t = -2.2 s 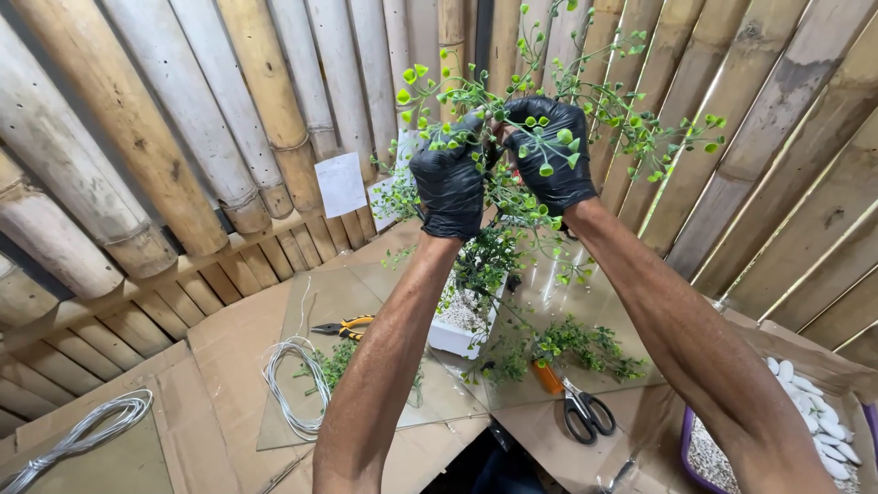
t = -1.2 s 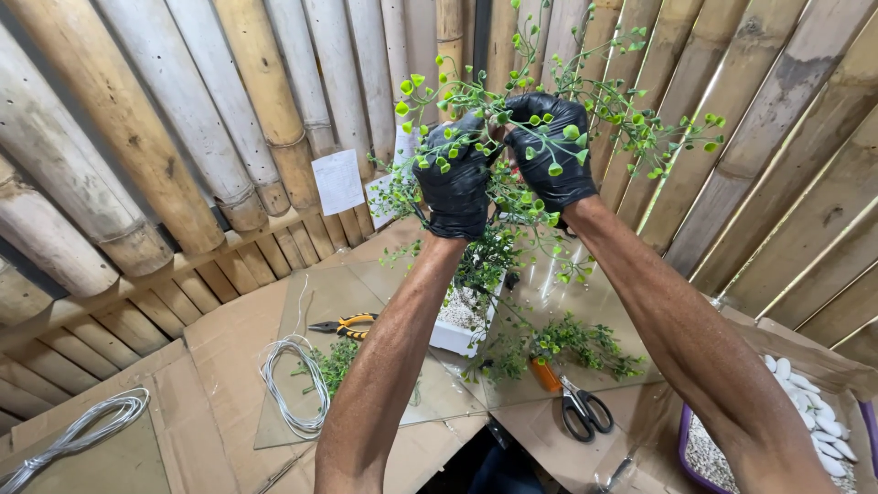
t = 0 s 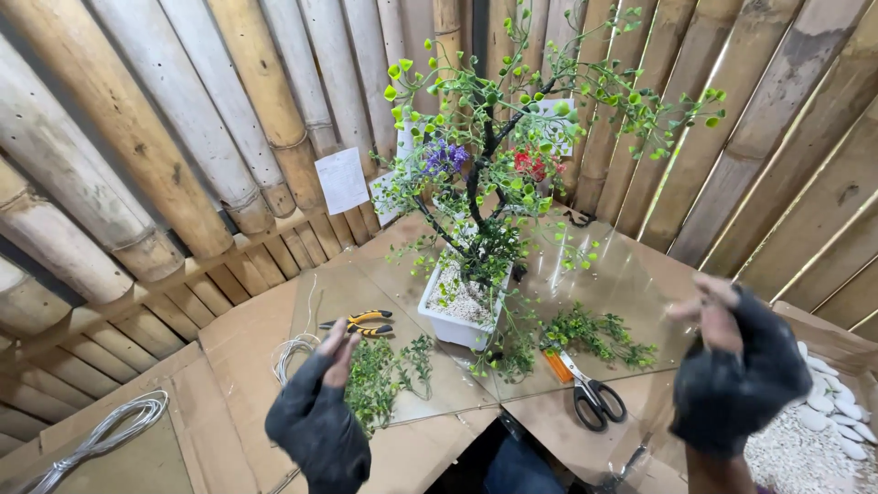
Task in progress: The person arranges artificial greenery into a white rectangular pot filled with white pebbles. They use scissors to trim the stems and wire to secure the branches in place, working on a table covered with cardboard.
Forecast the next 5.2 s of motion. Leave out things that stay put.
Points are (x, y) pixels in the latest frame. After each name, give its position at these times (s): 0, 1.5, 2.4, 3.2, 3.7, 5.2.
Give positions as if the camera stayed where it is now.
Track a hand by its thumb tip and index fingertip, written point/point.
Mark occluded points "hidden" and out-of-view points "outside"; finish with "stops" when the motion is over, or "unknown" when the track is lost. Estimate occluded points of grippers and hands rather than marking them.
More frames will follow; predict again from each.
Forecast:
left hand: (353, 351)/(336, 332) (370, 451)/(363, 439) (368, 452)/(362, 438) (368, 451)/(362, 438) (369, 450)/(361, 439) (514, 363)/(504, 352)
right hand: (707, 304)/(702, 287) outside/(500, 484) outside/(497, 486) outside/(496, 485) outside/(501, 479) (526, 381)/(535, 359)

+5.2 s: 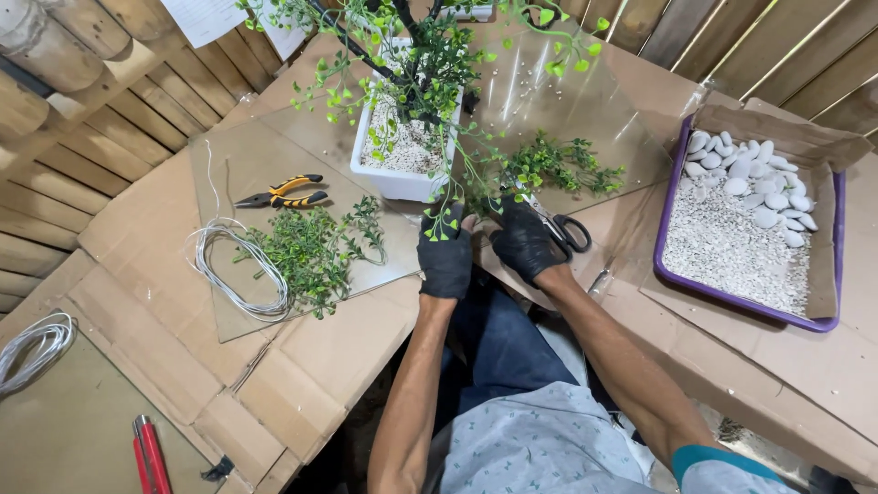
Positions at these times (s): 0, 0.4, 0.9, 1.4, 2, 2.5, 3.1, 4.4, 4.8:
artificial sprig with round green leaves: hidden hidden hidden (541, 170) (548, 159) (676, 166) (409, 265) (401, 254) outside
left hand: (475, 214)/(463, 203) (465, 209)/(457, 201) (461, 210)/(451, 202) (475, 202)/(454, 188) (506, 225)/(495, 208) (522, 285)/(516, 266) (477, 244)/(469, 231) (466, 221)/(466, 207) outside
right hand: (489, 229)/(497, 203) (489, 232)/(490, 215) (507, 189)/(505, 165) (533, 188)/(528, 174) (582, 154)/(575, 154) (680, 161)/(679, 151) (494, 229)/(495, 220) (488, 224)/(494, 198) outside

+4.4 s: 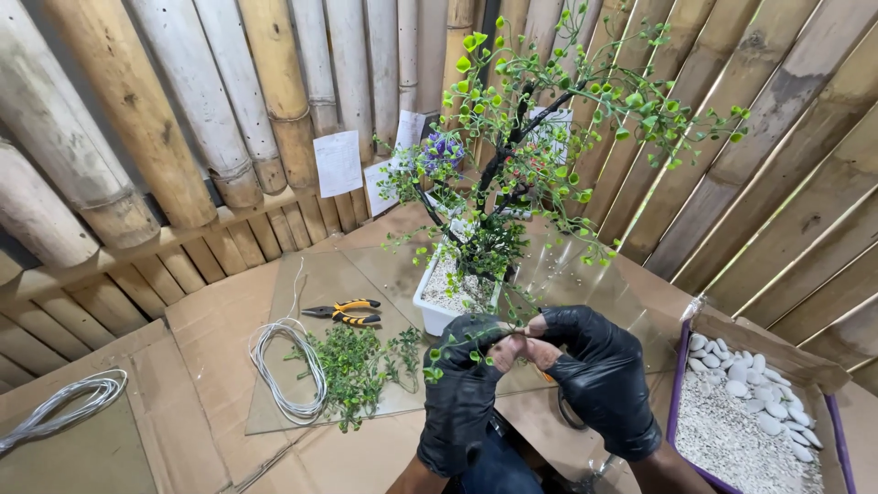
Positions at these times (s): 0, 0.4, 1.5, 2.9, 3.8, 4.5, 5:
artificial sprig with round green leaves: (464, 351) (319, 139) (475, 18) (469, 32) (476, 28) (471, 30) (461, 33)
left hand: (515, 335)/(516, 326) (417, 161)/(422, 152) (493, 72)/(484, 74) (481, 76)/(482, 76) (515, 80)/(502, 84) (520, 66)/(510, 66) (511, 86)/(510, 72)
right hand: (528, 343)/(534, 325) (623, 203)/(627, 190) (522, 112)/(531, 95) (519, 104)/(532, 109) (511, 93)/(529, 108) (527, 101)/(522, 89) (526, 102)/(522, 87)

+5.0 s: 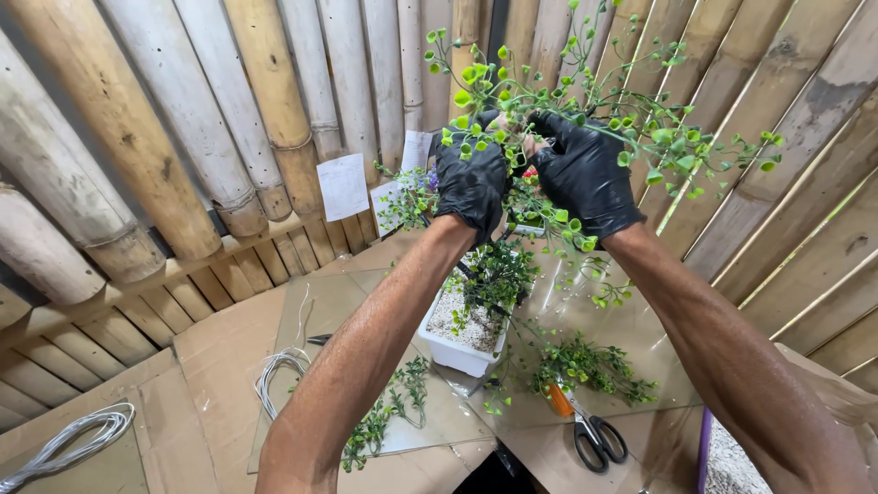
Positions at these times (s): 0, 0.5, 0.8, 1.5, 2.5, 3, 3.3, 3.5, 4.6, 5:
artificial sprig with round green leaves: (461, 71) (455, 77) (451, 82) (460, 74) (477, 68) stops
left hand: (517, 124)/(516, 108) (521, 129)/(506, 115) (522, 123)/(509, 114) (517, 123)/(519, 111) (501, 122)/(502, 122) (469, 132)/(477, 125) (434, 157)/(429, 177) (381, 213)/(371, 211) outside outside
right hand: (534, 139)/(530, 123) (540, 138)/(531, 118) (535, 140)/(532, 122) (531, 135)/(532, 117) (519, 130)/(532, 124) (572, 163)/(554, 146) (647, 242)/(611, 209) (668, 281)/(666, 270) (627, 403)/(617, 390) (604, 383)/(608, 365)

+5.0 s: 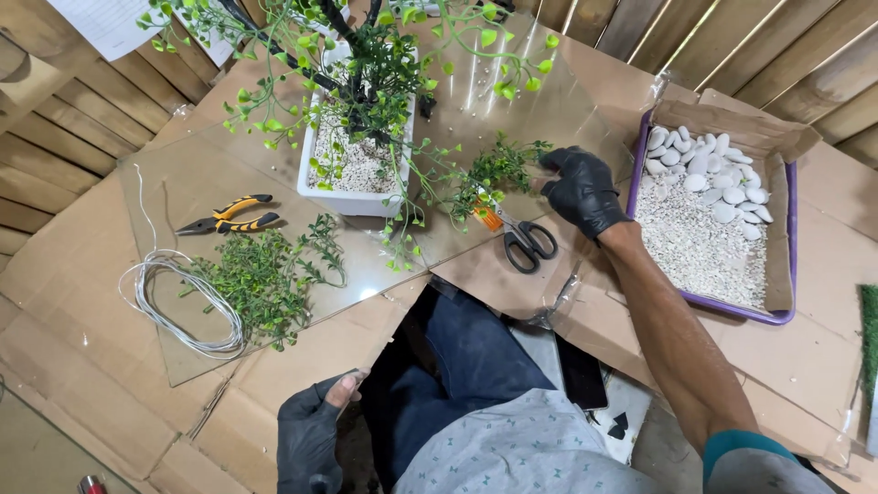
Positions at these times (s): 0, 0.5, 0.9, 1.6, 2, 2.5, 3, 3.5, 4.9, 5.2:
small artificial green leafy sprig: hidden (513, 161) (507, 163) (524, 166) (547, 172) (557, 168) (569, 174) (562, 294) (412, 217) (394, 245)
left hand: (351, 376)/(360, 369) (364, 374)/(374, 369) (454, 327)/(449, 303) (495, 199)/(476, 180) (472, 195)/(456, 189) (462, 207)/(440, 201) (500, 269)/(499, 260) (550, 293)/(534, 248) (449, 267)/(444, 267) (441, 247)/(433, 256)
right hand: (533, 182)/(536, 160) (495, 164)/(497, 147) (522, 172)/(520, 156) (531, 168)/(531, 163) (572, 144)/(569, 141) (588, 139)/(591, 134) (608, 157)/(610, 161) (574, 240)/(551, 262) (475, 256)/(468, 260) (460, 257)/(452, 249)

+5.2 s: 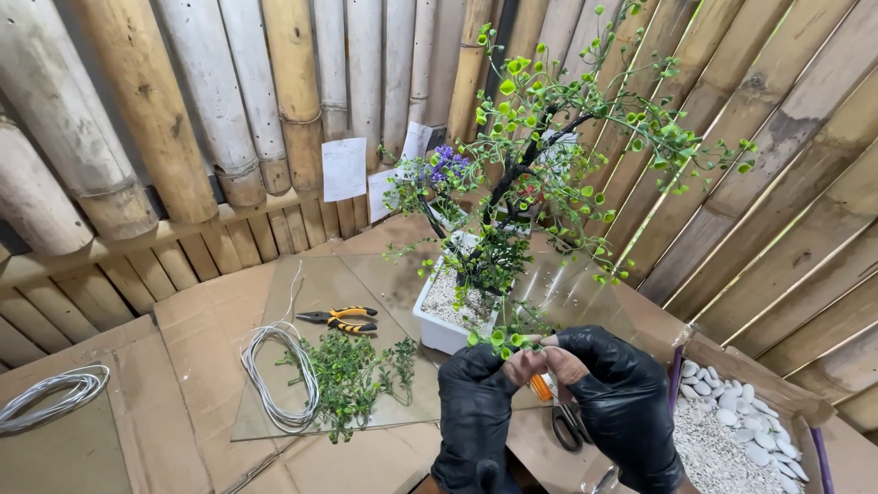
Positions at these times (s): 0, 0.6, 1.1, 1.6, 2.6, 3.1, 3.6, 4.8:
small artificial green leafy sprig: (502, 342) (493, 299) (480, 282) (473, 166) (471, 135) stops
left hand: (529, 355)/(519, 364) (533, 327)/(542, 328) (522, 299)/(532, 322) (493, 191)/(498, 189) (497, 140)/(498, 161) (503, 140)/(503, 159) (487, 142)/(493, 162) (498, 142)/(503, 163)
right hand: (553, 350)/(547, 346) (550, 329)/(546, 321) (560, 328)/(558, 318) (656, 214)/(651, 206) (539, 187)/(522, 157) (518, 180)/(513, 151) (521, 186)/(511, 162) (515, 178)/(510, 163)

